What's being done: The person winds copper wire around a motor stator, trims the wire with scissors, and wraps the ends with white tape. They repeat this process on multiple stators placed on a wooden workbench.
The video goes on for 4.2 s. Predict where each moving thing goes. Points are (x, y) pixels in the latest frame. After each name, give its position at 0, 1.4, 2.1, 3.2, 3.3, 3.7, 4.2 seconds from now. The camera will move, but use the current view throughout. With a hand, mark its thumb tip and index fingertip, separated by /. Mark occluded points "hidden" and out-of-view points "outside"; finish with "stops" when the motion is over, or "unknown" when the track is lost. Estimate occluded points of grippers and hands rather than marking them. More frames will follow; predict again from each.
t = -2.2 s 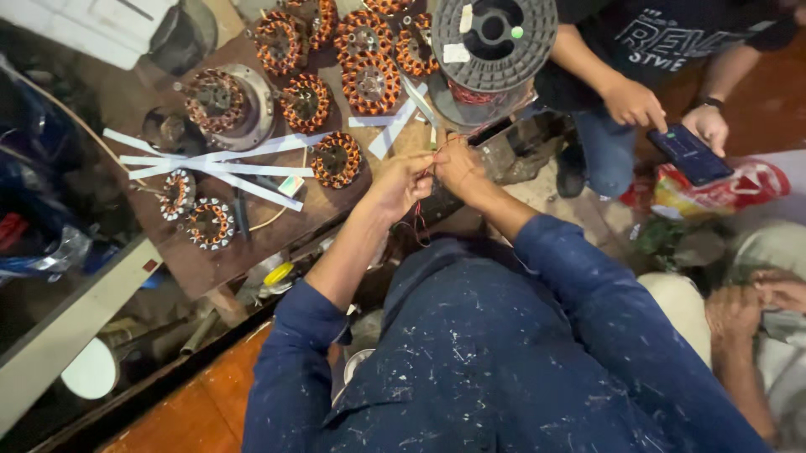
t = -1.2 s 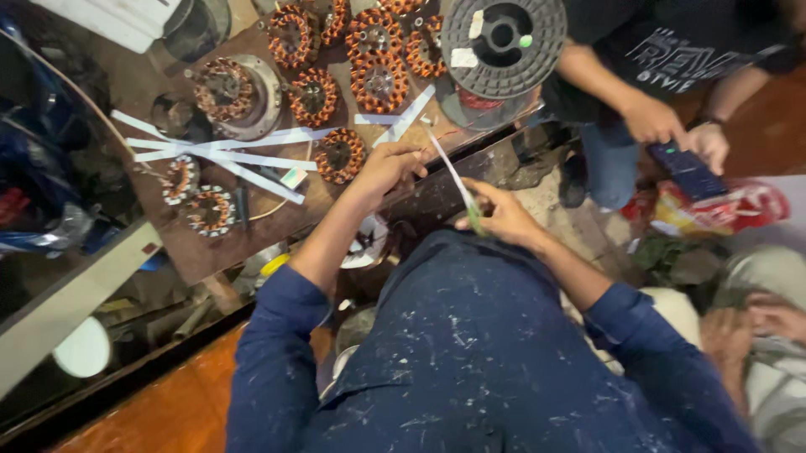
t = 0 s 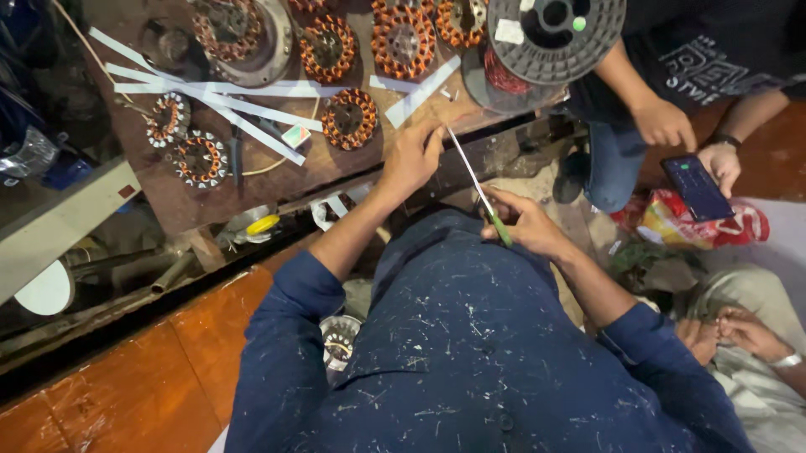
green-handled scissors: (485, 200) (478, 165) (456, 222) (448, 117) (440, 110) (403, 86) (403, 86)
short red wire: (456, 122) hidden hidden (354, 156) (368, 170) (386, 95) (369, 108)
short red wire: hidden hidden hidden (373, 160) (375, 166) (390, 95) (393, 90)
left hand: (442, 125)/(444, 122) (440, 127)/(446, 128) (422, 56)/(430, 59) (305, 78)/(318, 73) (330, 100)/(341, 99) (376, 105)/(386, 95) (347, 92)/(353, 92)
right hand: (485, 233)/(478, 186) (471, 206)/(467, 151) (437, 234)/(420, 151) (476, 142)/(459, 100) (472, 128)/(455, 93) (386, 129)/(385, 116) (393, 115)/(392, 128)

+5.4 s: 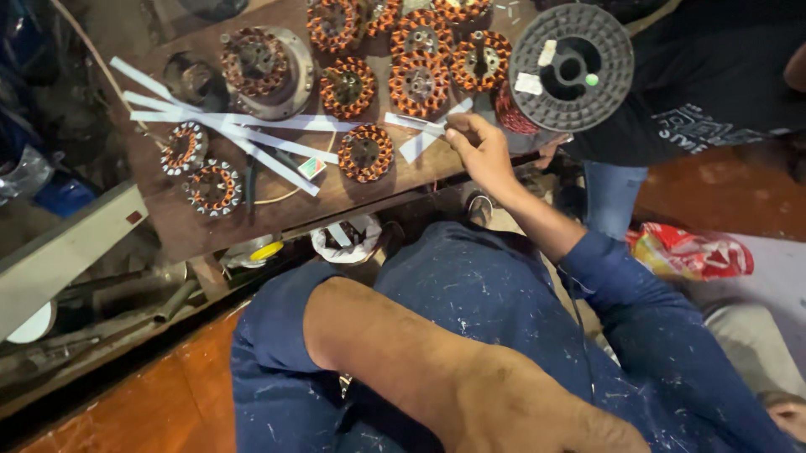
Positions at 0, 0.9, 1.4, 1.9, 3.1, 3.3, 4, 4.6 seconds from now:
short red wire: hidden hidden outside hidden (346, 189) (346, 188) (343, 190) (350, 191)
left hand: (568, 436)/(582, 425) (278, 396)/(273, 394) outside outside (345, 192)/(344, 186) stops
right hand: (450, 132)/(450, 120) (354, 274)/(349, 271) (401, 316)/(396, 312) (397, 251)/(393, 246) (349, 189)/(337, 174) (350, 189)/(340, 170) (350, 193)/(346, 187) (356, 190)/(353, 174)

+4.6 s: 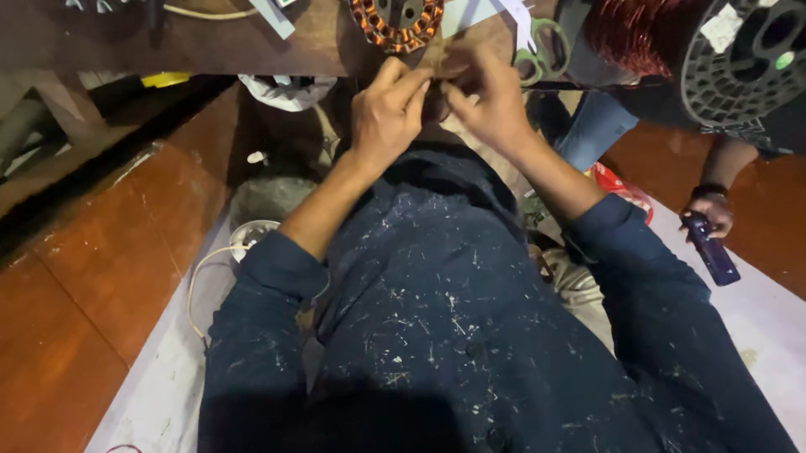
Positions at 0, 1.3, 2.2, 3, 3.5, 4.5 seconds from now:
short red wire: (436, 78) hidden (453, 88) (459, 77) hidden hidden
left hand: (425, 80)/(428, 68) (437, 84)/(445, 67) (448, 95)/(461, 78) (445, 88)/(458, 71) (462, 87)/(469, 76) (454, 91)/(462, 70)
right hand: (446, 79)/(452, 49) (442, 91)/(449, 79) (457, 82)/(455, 89) (457, 83)/(464, 84) (469, 95)/(471, 81) (464, 85)/(466, 77)

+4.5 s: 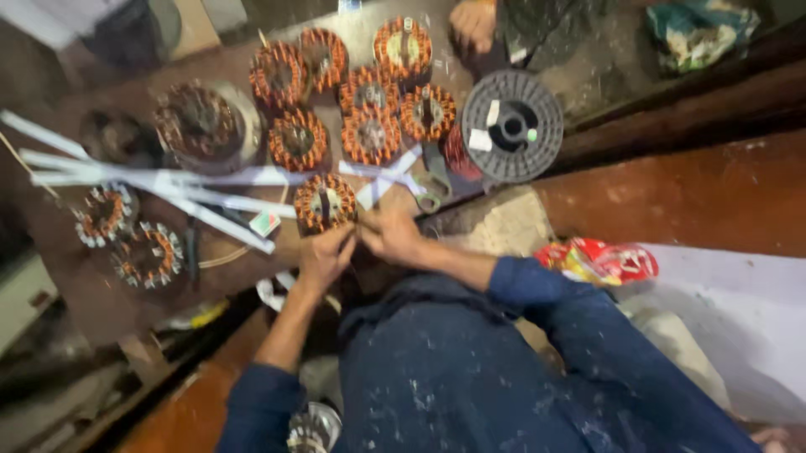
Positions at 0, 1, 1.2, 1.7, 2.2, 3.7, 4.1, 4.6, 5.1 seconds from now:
short red wire: hidden (356, 232) (352, 232) (324, 243) (325, 240) (327, 242) hidden hidden hidden
short red wire: hidden hidden hidden hidden hidden hidden hidden (389, 211) (417, 187)
left hand: (356, 239)/(353, 227) (346, 243)/(349, 233) (346, 240)/(348, 230) (285, 262)/(289, 256) (281, 253)/(278, 244) (282, 234)/(283, 240) (367, 300)/(350, 275) (348, 195)/(353, 186) (403, 191)/(382, 171)
right hand: (364, 233)/(365, 228) (360, 234)/(365, 231) (357, 230)/(363, 224) (356, 224)/(358, 227) (355, 229)/(355, 220) (352, 208)/(352, 221) (355, 181)/(356, 177) (412, 231)/(410, 233) (449, 231)/(447, 217)

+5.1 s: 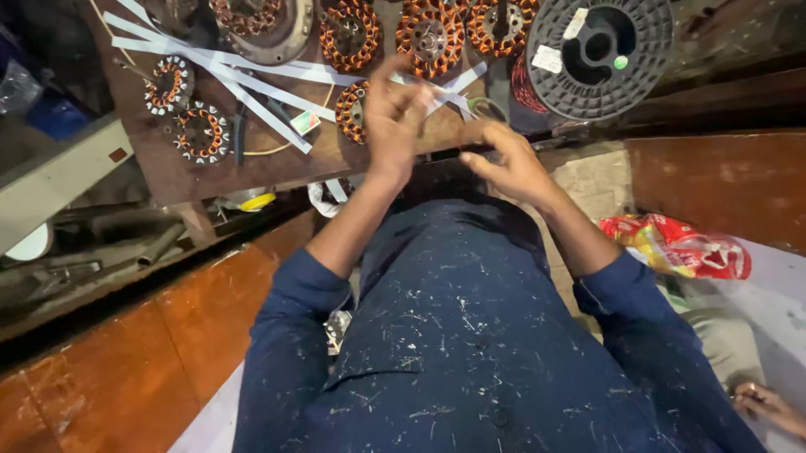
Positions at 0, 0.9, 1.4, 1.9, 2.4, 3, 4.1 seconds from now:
short red wire: (443, 98) (391, 241) (293, 210) (368, 147) stops
left hand: (425, 99)/(408, 71) (354, 381)/(379, 385) (255, 301)/(266, 308) (358, 146)/(358, 141) (357, 150)/(361, 139) stops
right hand: (462, 156)/(465, 140) (342, 150)/(322, 133) (352, 128)/(354, 105) (374, 155)/(381, 127) (369, 150)/(375, 150) (359, 145)/(367, 146) (374, 148)/(378, 156)

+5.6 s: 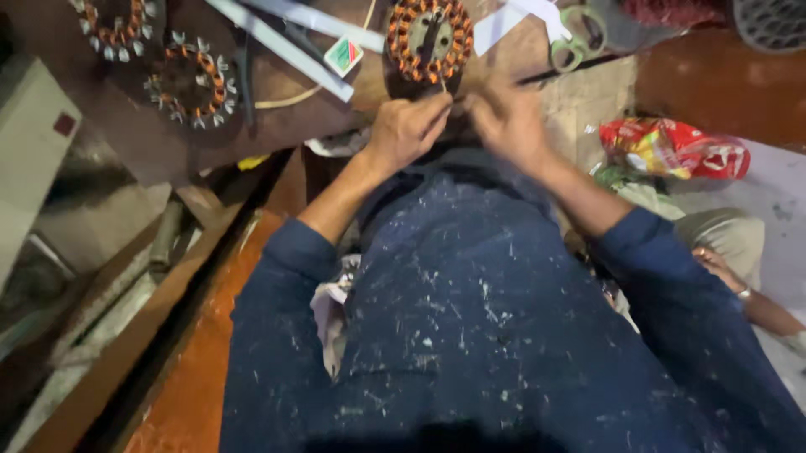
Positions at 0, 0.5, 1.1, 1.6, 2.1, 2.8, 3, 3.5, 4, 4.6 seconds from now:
green-handled scissors: (565, 30) (565, 30) (565, 30) (565, 30) (565, 30) outside outside outside (459, 1) (459, 1)
short red wire: (453, 101) (449, 101) (409, 115) (396, 93) (402, 95) (390, 80) (390, 80) (390, 80) (377, 76) (349, 106)
copper-wound stator with shaft: (429, 39) (429, 39) (429, 39) (429, 39) (429, 39) (429, 39) (429, 39) (429, 39) (429, 39) (410, 86)
left hand: (448, 108)/(449, 93) (436, 109)/(442, 100) (365, 159)/(379, 145) (337, 94)/(338, 88) (339, 104)/(345, 97) (291, 107)/(258, 107) (291, 112)/(261, 112) (322, 114)/(290, 103) (359, 89)/(355, 84) (381, 108)/(392, 105)
right hand: (473, 89)/(467, 74) (455, 112)/(459, 105) (446, 104)/(448, 100) (452, 91)/(448, 93) (447, 97)/(450, 89) outside outside (515, 22)/outside (436, 30)/outside (409, 85)/(414, 75)

